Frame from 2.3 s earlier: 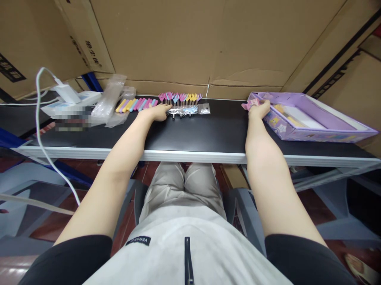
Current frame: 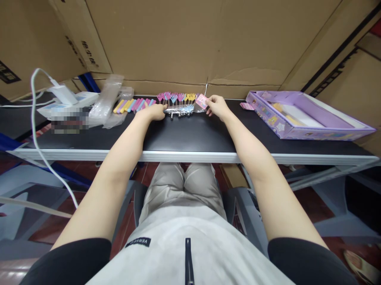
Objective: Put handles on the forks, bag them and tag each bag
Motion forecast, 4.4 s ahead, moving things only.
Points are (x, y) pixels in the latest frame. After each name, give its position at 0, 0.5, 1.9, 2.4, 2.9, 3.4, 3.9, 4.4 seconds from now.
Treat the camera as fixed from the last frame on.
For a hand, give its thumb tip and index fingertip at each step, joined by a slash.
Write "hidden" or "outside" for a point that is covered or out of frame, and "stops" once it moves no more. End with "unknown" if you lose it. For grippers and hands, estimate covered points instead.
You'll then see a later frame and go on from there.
left hand: (160, 117)/(169, 106) (161, 114)/(166, 105) (198, 112)/(204, 106) (197, 112)/(203, 106) (197, 115)/(199, 101) (203, 113)/(202, 101) (199, 115)/(201, 100) (198, 116)/(199, 100)
right hand: (202, 101)/(207, 101) (204, 106)/(206, 104) (208, 102)/(208, 103) (208, 106)/(208, 104) (208, 106)/(209, 103) (207, 104)/(211, 99) stops

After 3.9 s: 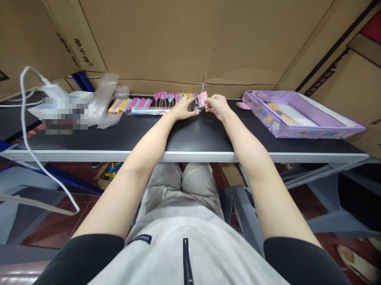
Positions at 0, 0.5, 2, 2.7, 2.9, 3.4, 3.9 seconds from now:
pink paper tag: (202, 99) (202, 101) (198, 104) (198, 106) stops
left hand: (196, 114)/(197, 99) (195, 115)/(196, 99) (191, 102)/(188, 105) stops
right hand: (202, 103)/(210, 98) (202, 105)/(207, 100) (198, 110)/(201, 103) (197, 114)/(199, 108) (196, 110)/(199, 107) (194, 104)/(200, 106) (192, 105)/(200, 105)

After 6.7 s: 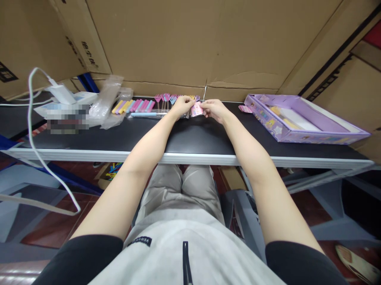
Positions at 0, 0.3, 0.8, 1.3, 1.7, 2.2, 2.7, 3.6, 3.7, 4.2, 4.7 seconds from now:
left hand: (194, 102)/(194, 106) (194, 102)/(193, 106) (194, 101)/(192, 106) (194, 101)/(192, 106) (191, 102)/(190, 106) (190, 103)/(191, 106) (190, 103)/(190, 106) (192, 118)/(196, 103) (192, 117)/(196, 103) stops
right hand: (194, 106)/(201, 108) (195, 109)/(201, 109) (195, 109)/(199, 108) (195, 108)/(201, 108) (198, 106)/(201, 106) (194, 106)/(202, 107) (194, 106)/(202, 107) (202, 106)/(206, 107) (202, 106)/(206, 106) (202, 105)/(204, 107) (200, 108)/(204, 107)

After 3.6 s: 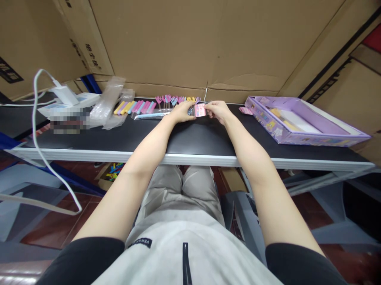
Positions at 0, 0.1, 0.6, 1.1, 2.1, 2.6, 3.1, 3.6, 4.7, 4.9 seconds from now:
pink paper tag: (200, 110) (200, 110) (199, 110) (199, 108) (200, 108) (199, 108) (199, 108) (199, 109) (208, 108) (212, 105)
blue fork in clear bag: (168, 115) (168, 115) (168, 115) (168, 115) (168, 114) (168, 115) (168, 115) (168, 115) (179, 114) (182, 113)
right hand: (203, 107)/(207, 108) (202, 107)/(207, 108) (202, 107)/(205, 108) (201, 110)/(204, 109) (202, 107)/(204, 107) (199, 96)/(205, 105) (202, 107)/(204, 109) (203, 108)/(204, 109) (212, 106)/(214, 106) (216, 103)/(217, 103)

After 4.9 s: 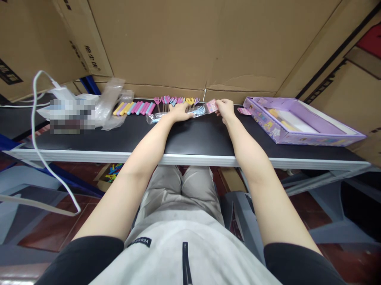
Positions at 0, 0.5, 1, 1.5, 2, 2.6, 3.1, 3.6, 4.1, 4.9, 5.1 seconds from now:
pink paper tag: (211, 106) (220, 102) (222, 98) (213, 78) (155, 51) (142, 76) (144, 79) (145, 82) (149, 85) (152, 84) (152, 84)
blue fork in clear bag: (181, 113) (192, 112) (194, 110) (193, 100) (170, 87) (169, 96) (170, 98) (171, 98) (173, 100) stops
left hand: (192, 116)/(192, 108) (191, 116)/(193, 110) (192, 115)/(191, 114) (191, 108)/(189, 106) (180, 91)/(174, 88) (174, 92)/(172, 91) (170, 94)/(173, 93) (173, 95)/(172, 94) (176, 98)/(175, 96) (179, 99)/(178, 97) (180, 99)/(179, 97)
right hand: (215, 104)/(216, 104) (225, 99)/(224, 99) (223, 93)/(223, 95) (215, 97)/(219, 95) (205, 106)/(205, 105) (189, 116)/(194, 116) (194, 113)/(197, 114) (192, 114)/(195, 113) (191, 113)/(197, 114) (189, 116)/(196, 117) (189, 116)/(197, 117)

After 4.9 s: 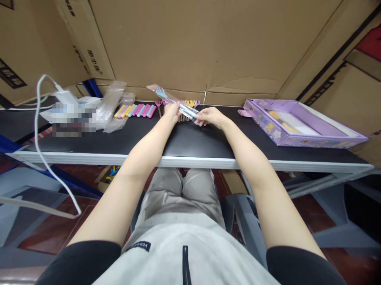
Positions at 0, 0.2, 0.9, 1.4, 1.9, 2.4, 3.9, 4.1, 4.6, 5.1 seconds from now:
pink paper tag: (153, 87) (153, 87) (151, 88) (151, 89) (158, 86) (157, 84) (166, 90) (172, 83) (251, 94) (273, 110)
blue fork in clear bag: (176, 104) (176, 104) (176, 104) (177, 105) (177, 105) (178, 104) (185, 100) (190, 94) (276, 98) (295, 117)
left hand: (179, 101)/(178, 99) (181, 101)/(179, 100) (180, 102)/(179, 101) (183, 103)/(181, 101) (183, 106)/(183, 103) (185, 108)/(184, 103) (194, 104)/(194, 105) (196, 108)/(197, 109) (197, 111)/(199, 112) (197, 112)/(198, 113)
right hand: (189, 118)/(197, 119) (189, 118)/(197, 119) (192, 117)/(198, 118) (200, 116)/(196, 108) (195, 124)/(191, 113) (196, 125)/(191, 113) (200, 111)/(194, 103) (207, 107)/(202, 99) (295, 108)/(284, 98) (295, 120)/(298, 117)

